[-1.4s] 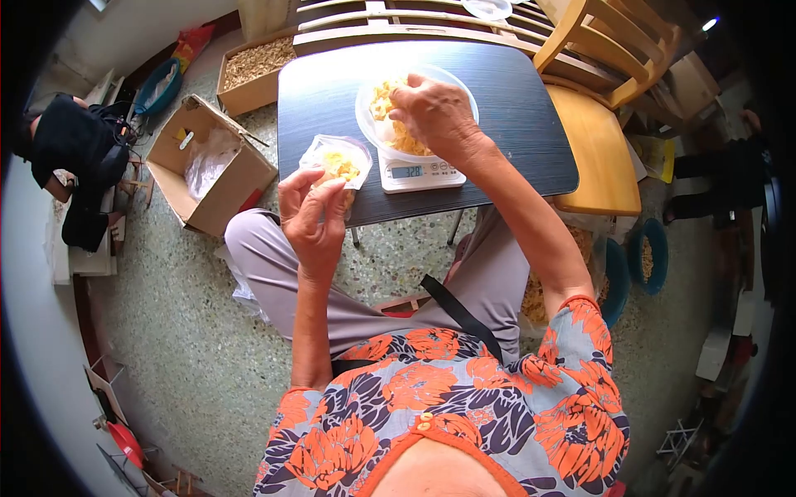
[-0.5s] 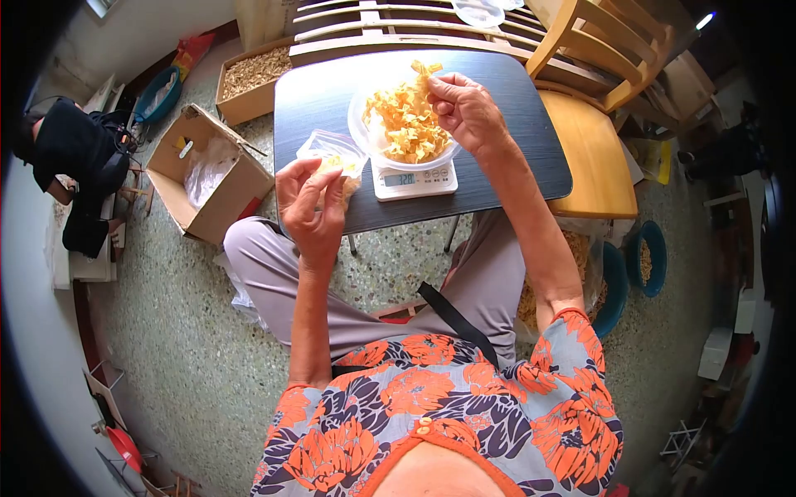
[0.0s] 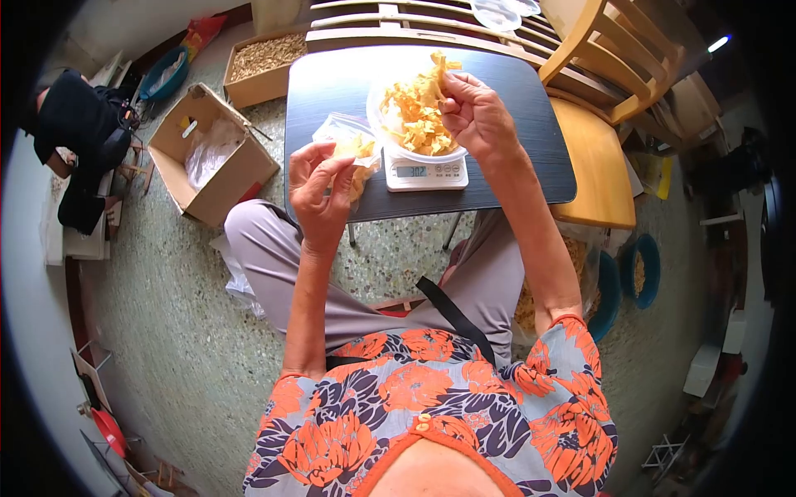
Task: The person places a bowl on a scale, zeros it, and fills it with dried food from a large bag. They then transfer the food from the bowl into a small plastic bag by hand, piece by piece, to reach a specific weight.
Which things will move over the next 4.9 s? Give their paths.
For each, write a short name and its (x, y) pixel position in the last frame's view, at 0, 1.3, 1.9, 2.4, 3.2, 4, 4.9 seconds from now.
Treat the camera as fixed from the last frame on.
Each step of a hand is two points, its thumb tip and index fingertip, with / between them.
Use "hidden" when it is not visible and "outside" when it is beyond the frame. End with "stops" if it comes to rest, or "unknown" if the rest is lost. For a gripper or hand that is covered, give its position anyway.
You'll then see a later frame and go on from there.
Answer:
small clear plastic bag: (350, 152) (333, 165) (340, 158) (342, 152) (350, 152) (333, 161) (338, 173)
left hand: (355, 167)/(352, 155) (328, 178)/(322, 173) (341, 172)/(334, 168) (346, 161)/(340, 156) (347, 166)/(344, 156) (341, 179)/(335, 173) (333, 187)/(330, 181)
right hand: (449, 74)/(442, 76) (364, 149)/(354, 135) (439, 140)/(431, 118) (444, 120)/(438, 111) (435, 91)/(429, 89) (362, 185)/(329, 169) (358, 224)/(346, 190)

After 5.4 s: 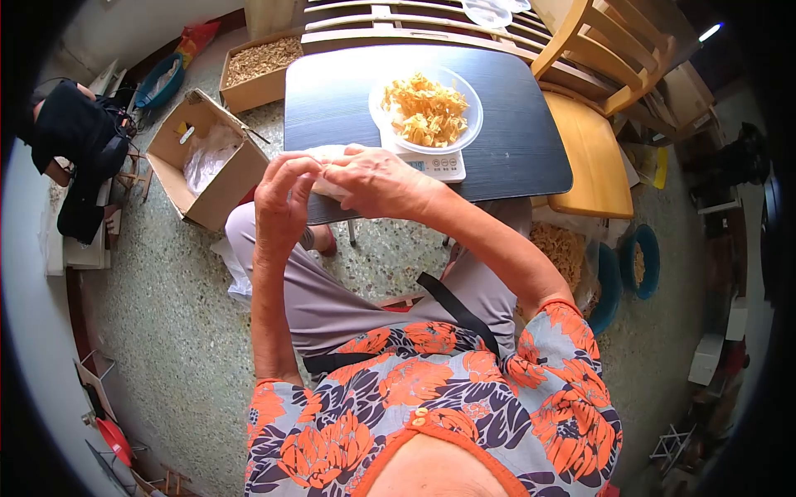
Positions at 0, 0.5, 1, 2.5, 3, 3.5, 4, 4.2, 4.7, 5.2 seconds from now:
small clear plastic bag: (327, 170) (335, 169) (338, 162) (336, 166) (344, 160) (345, 156) (345, 154) (345, 155) (346, 156) (335, 167)
clump of dried yellow food strips: hidden hidden hidden hidden hidden (439, 93) (448, 77) (446, 71) (438, 63) (333, 147)
left hand: (314, 174)/(315, 170) (322, 180)/(329, 165) (334, 178)/(338, 168) (337, 175)/(334, 167) (339, 172)/(336, 166) (339, 169)/(337, 161) (341, 170)/(339, 161) (341, 169)/(338, 160) (342, 171)/(344, 160) (346, 173)/(345, 165)
right hand: (346, 207)/(323, 177) (409, 126)/(409, 109) (430, 97)/(430, 98) (359, 161)/(352, 162) (443, 101)/(440, 88) (444, 89)/(443, 78) (461, 68)/(457, 71) (444, 74)/(449, 76) (445, 65)/(444, 68) (346, 156)/(348, 152)

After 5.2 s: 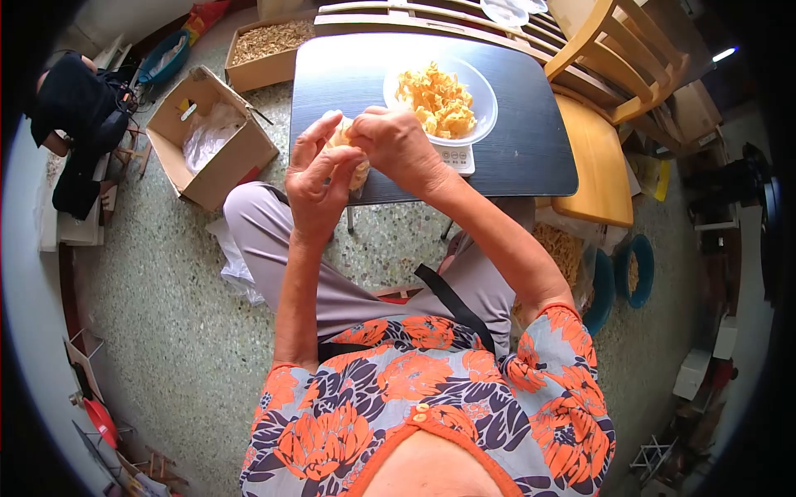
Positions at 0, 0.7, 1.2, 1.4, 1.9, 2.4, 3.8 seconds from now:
left hand: (357, 159)/(357, 150) (345, 155)/(343, 147) (344, 159)/(343, 153) (345, 168)/(340, 159) (345, 165)/(342, 155) (336, 180)/(335, 171) (353, 164)/(348, 155)
right hand: (358, 142)/(360, 138) (375, 117)/(370, 112) (428, 78)/(418, 64) (432, 77)/(430, 71) (394, 95)/(390, 95) (342, 181)/(331, 164) (437, 81)/(437, 69)

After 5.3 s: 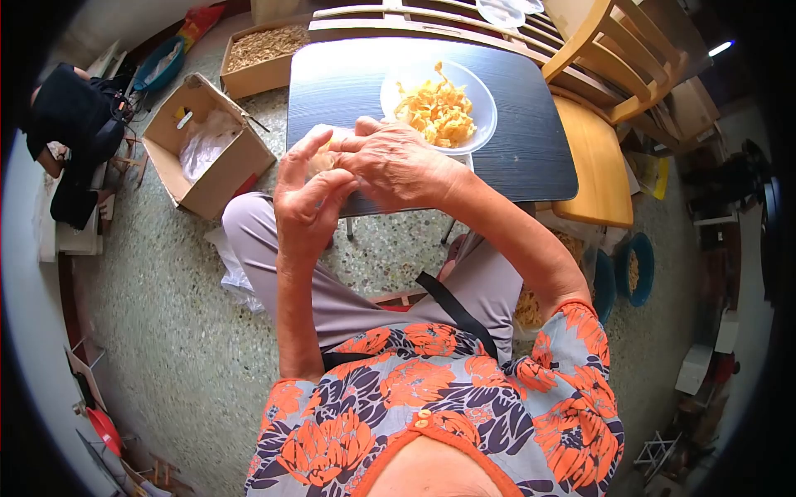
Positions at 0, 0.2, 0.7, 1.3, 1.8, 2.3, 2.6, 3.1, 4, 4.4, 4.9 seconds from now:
small clear plastic bag: (336, 162) (338, 162) (341, 142) (350, 140) (344, 137) (348, 145) (351, 143) (353, 142) (354, 135) (345, 138) (352, 140)
left hand: (351, 186)/(349, 172) (360, 186)/(357, 175) (352, 159)/(348, 152) (353, 161)/(349, 154) (366, 171)/(362, 158) (360, 172)/(354, 161) (361, 168)/(357, 159) (362, 165)/(358, 157) (373, 162)/(366, 154) (365, 167)/(360, 160) (362, 164)/(355, 155)
right hand: (364, 181)/(346, 170) (358, 188)/(355, 176) (451, 75)/(451, 66) (450, 68)/(451, 58) (357, 152)/(357, 143) (388, 131)/(371, 127) (416, 111)/(411, 83) (429, 88)/(434, 87) (366, 113)/(371, 119) (361, 161)/(362, 157) (395, 130)/(386, 131)

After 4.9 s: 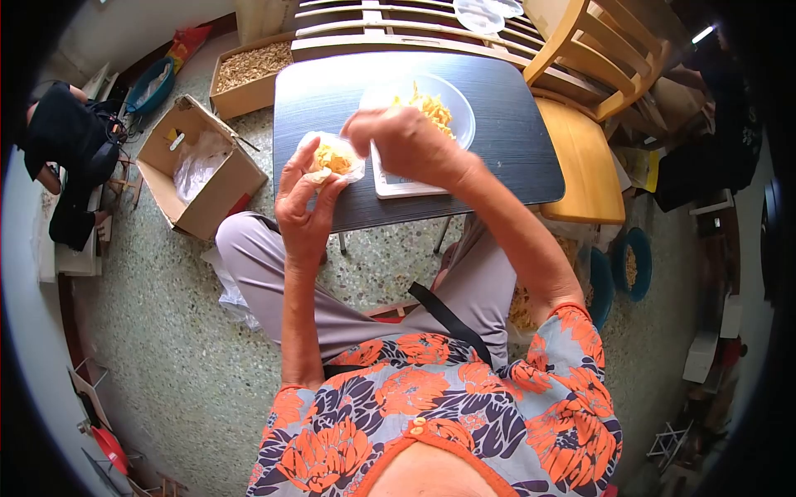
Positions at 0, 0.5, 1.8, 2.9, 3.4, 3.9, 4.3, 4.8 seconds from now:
clump of dried yellow food strips: hidden hidden (430, 109) (447, 91) (353, 124) (321, 152) hidden hidden
left hand: (344, 182)/(336, 174) (342, 182)/(334, 174) (341, 179)/(334, 173) (350, 178)/(344, 169) (359, 178)/(351, 166) (341, 188)/(336, 178) (335, 194)/(331, 188) (324, 179)/(320, 175)
right hand: (373, 148)/(365, 149) (418, 115)/(406, 111) (433, 100)/(442, 101) (461, 82)/(454, 86) (359, 126)/(362, 126) (336, 175)/(336, 171) (344, 194)/(338, 187) (415, 137)/(392, 131)

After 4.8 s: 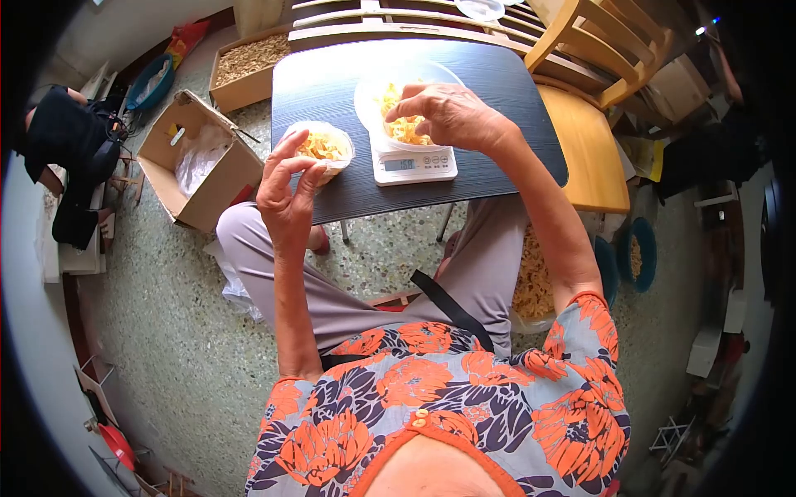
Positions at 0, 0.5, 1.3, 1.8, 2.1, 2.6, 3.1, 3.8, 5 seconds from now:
clump of dried yellow food strips: hidden (404, 104) (432, 61) (455, 54) (435, 54) (314, 140) hidden hidden hidden
left hand: (321, 166)/(317, 163) (330, 167)/(325, 162) (339, 168)/(333, 160) (333, 167)/(330, 158) (334, 164)/(332, 156) (335, 172)/(326, 162) (327, 183)/(322, 172) (327, 170)/(321, 166) (330, 176)/(324, 167)
right hand: (414, 122)/(390, 116) (408, 107)/(407, 100) (440, 58)/(441, 58) (468, 53)/(458, 55) (449, 68)/(440, 65) (324, 142)/(326, 138) (325, 180)/(322, 175) (406, 101)/(400, 90) (319, 153)/(320, 146)

